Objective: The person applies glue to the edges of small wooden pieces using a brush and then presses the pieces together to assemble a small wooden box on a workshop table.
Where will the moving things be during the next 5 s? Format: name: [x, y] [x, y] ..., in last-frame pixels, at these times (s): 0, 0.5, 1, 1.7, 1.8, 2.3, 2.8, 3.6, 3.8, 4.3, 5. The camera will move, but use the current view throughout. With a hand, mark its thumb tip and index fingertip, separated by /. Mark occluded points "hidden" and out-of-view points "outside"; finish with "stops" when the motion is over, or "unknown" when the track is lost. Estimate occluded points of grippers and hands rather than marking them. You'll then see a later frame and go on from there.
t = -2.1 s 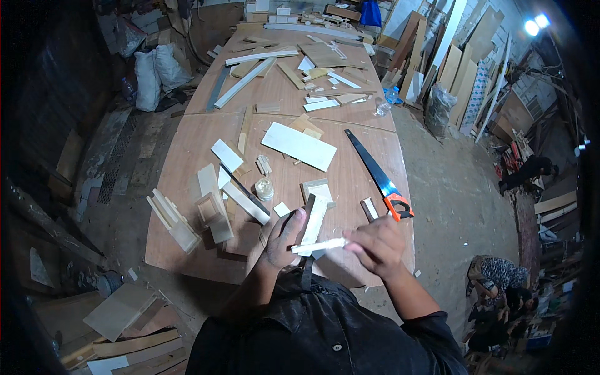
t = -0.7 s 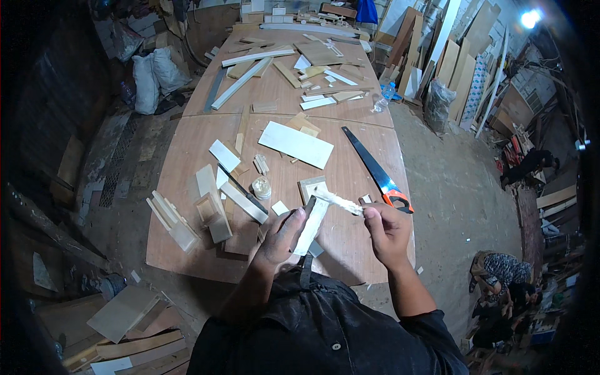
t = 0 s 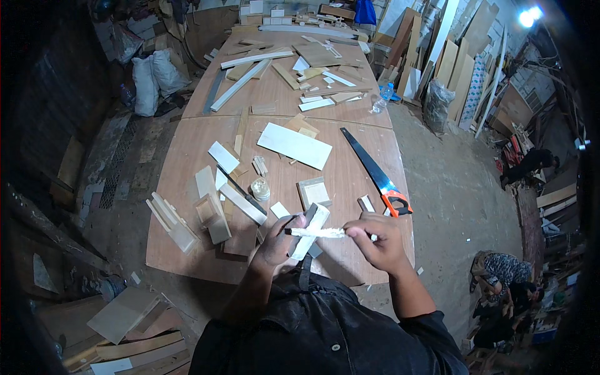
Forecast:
small wooden block: [308, 232] [303, 238] [278, 223] [245, 218] [248, 213] [254, 208] [255, 210] [272, 210] [281, 221] [283, 228] [291, 244]
glue-coated spreader stick: [323, 232] [330, 219] [337, 192] [268, 182] [267, 182] [262, 187] [263, 185] [303, 185] [311, 193] [321, 202] [333, 206]
left hand: [295, 213]/[314, 218] [292, 218]/[312, 223] [267, 215]/[277, 221] [233, 214]/[244, 207] [236, 209]/[248, 202] [244, 204]/[254, 199] [245, 206]/[257, 200] [267, 209]/[274, 204] [282, 227]/[280, 215] [272, 214]/[287, 232] [273, 235]/[287, 228]
right hand: [351, 229]/[348, 227] [356, 220]/[353, 218] [353, 199]/[346, 200] [275, 180]/[275, 177] [273, 183]/[272, 180] [266, 191]/[263, 186] [267, 186]/[265, 183] [327, 183]/[326, 176] [339, 194]/[339, 186] [350, 209]/[350, 201] [363, 208]/[364, 202]

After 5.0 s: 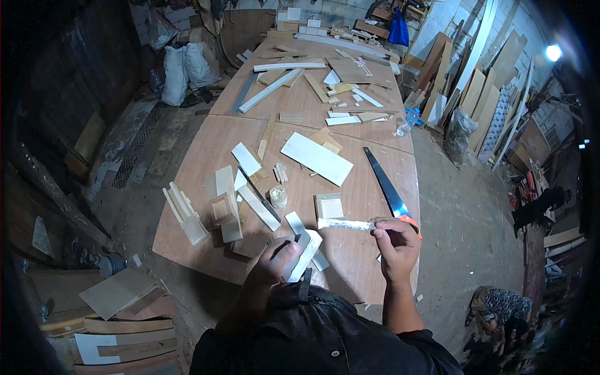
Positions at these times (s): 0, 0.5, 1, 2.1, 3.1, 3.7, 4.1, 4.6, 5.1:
small wooden block: [302, 255] [298, 259] [297, 262] [294, 265] [292, 267] [290, 264] [289, 257] [289, 260] [292, 255]
glue-coated spreader stick: [349, 224] [343, 238] [341, 242] [341, 249] [335, 246] [329, 261] [331, 267] [332, 247] [329, 255]
left hand: [286, 244]/[301, 239] [291, 247]/[306, 249] [287, 253]/[301, 260] [275, 259]/[288, 266] [278, 264]/[297, 252] [275, 257]/[300, 256] [266, 252]/[287, 258] [273, 250]/[304, 249] [276, 247]/[304, 245]
right hand: [376, 230]/[379, 224] [371, 241]/[375, 238] [365, 245]/[367, 240] [364, 252]/[366, 242] [364, 252]/[364, 245] [361, 260]/[361, 253] [362, 267]/[363, 258] [361, 258]/[362, 249] [357, 264]/[359, 256]

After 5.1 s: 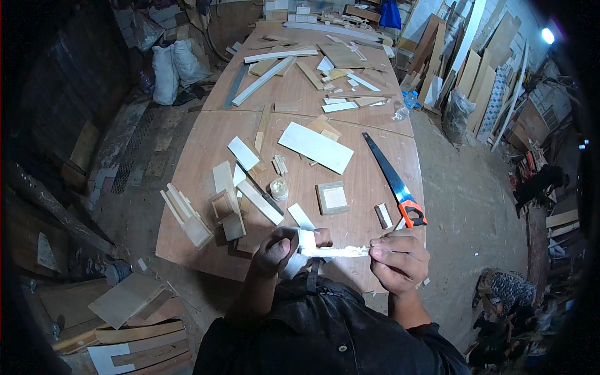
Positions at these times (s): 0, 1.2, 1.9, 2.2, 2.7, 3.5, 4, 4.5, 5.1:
small wooden block: [299, 251] [301, 259] [302, 260] [302, 263] [300, 262] stops
left hand: [282, 244]/[311, 240] [284, 252]/[316, 246] [284, 255]/[314, 247] [282, 256]/[313, 248] stops
right hand: [369, 259]/[371, 251] [377, 247]/[377, 237] [375, 246]/[373, 238] [374, 243]/[372, 234] [375, 246]/[374, 236] [368, 247]/[367, 237] [371, 250]/[368, 242] [369, 246]/[368, 237] [364, 253]/[362, 243]

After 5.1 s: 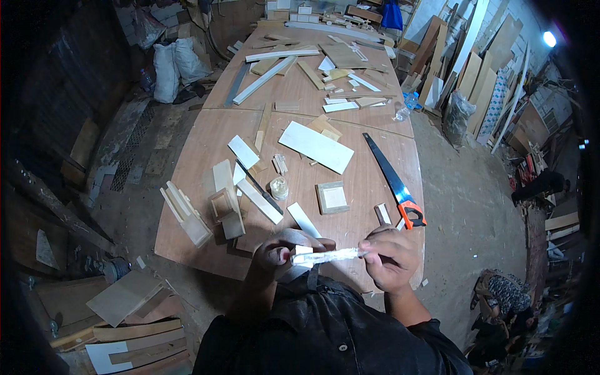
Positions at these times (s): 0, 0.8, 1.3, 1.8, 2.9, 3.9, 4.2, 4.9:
small wooden block: [297, 262] [300, 266] [298, 269] [303, 269] [303, 272] [300, 201] [306, 209] [312, 210]
glue-coated spreader stick: [331, 256] [339, 266] [335, 260] [341, 259] [330, 240] [347, 238] [346, 232] [351, 235]
left hand: [279, 255]/[312, 250] [275, 262]/[317, 259] [270, 266]/[311, 267] [273, 269]/[317, 267] [280, 264]/[309, 262] [277, 200]/[294, 200] [287, 202]/[297, 211] [298, 205]/[304, 218]
right hand: [364, 252]/[363, 242] [371, 258]/[370, 248] [365, 253]/[364, 243] [377, 250]/[368, 242] [367, 239]/[359, 233] [381, 240]/[375, 230] [375, 236]/[373, 226] [384, 234]/[375, 227]

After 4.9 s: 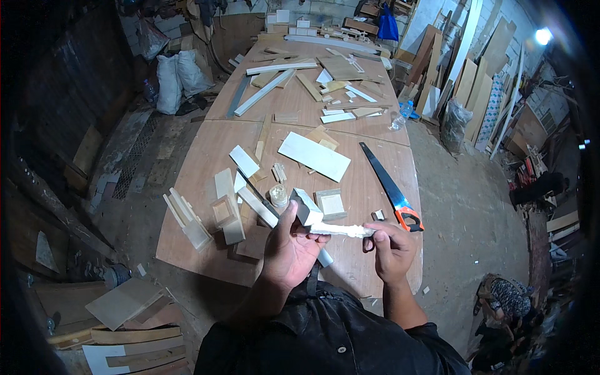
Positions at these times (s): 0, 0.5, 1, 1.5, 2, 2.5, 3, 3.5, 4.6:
glue-coated spreader stick: [343, 231] [340, 222] [342, 216] [328, 230] [340, 207] [330, 227] [332, 220] [339, 218] [325, 227]
right hand: [374, 229]/[366, 223] [369, 228]/[363, 219] [369, 229]/[367, 218] [366, 232]/[361, 223] [370, 222]/[368, 213] [368, 227]/[364, 221] [366, 227]/[362, 219] [368, 226]/[364, 217] [360, 235]/[360, 232]

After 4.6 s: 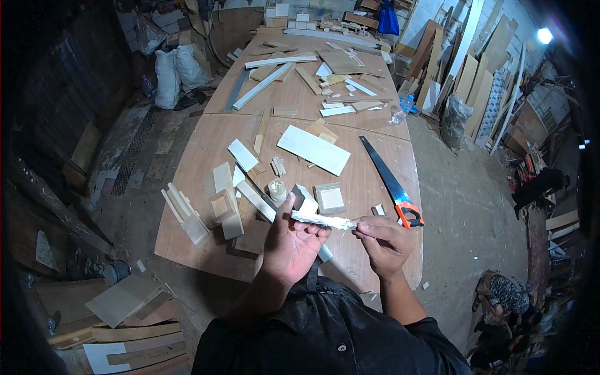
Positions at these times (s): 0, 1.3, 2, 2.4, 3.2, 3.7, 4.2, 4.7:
small wooden block: [304, 200] [298, 199] [297, 197] [301, 199] [288, 195] [285, 188] [229, 204] [246, 210]
glue-coated spreader stick: [325, 221] [333, 213] [325, 217] [325, 217] [324, 206] [310, 201] [290, 175] [281, 186]
left hand: [286, 195]/[295, 215] [282, 194]/[288, 214] [281, 194]/[289, 208] [283, 196]/[291, 208] [276, 192]/[285, 205] [273, 183]/[281, 194] [223, 205]/[228, 208] [244, 211]/[244, 216]
right hand: [361, 230]/[361, 227] [363, 225]/[364, 217] [354, 228]/[356, 214] [353, 226]/[353, 213] [348, 221]/[350, 209] [337, 210]/[336, 198] [307, 177]/[305, 173] [281, 186]/[280, 184]

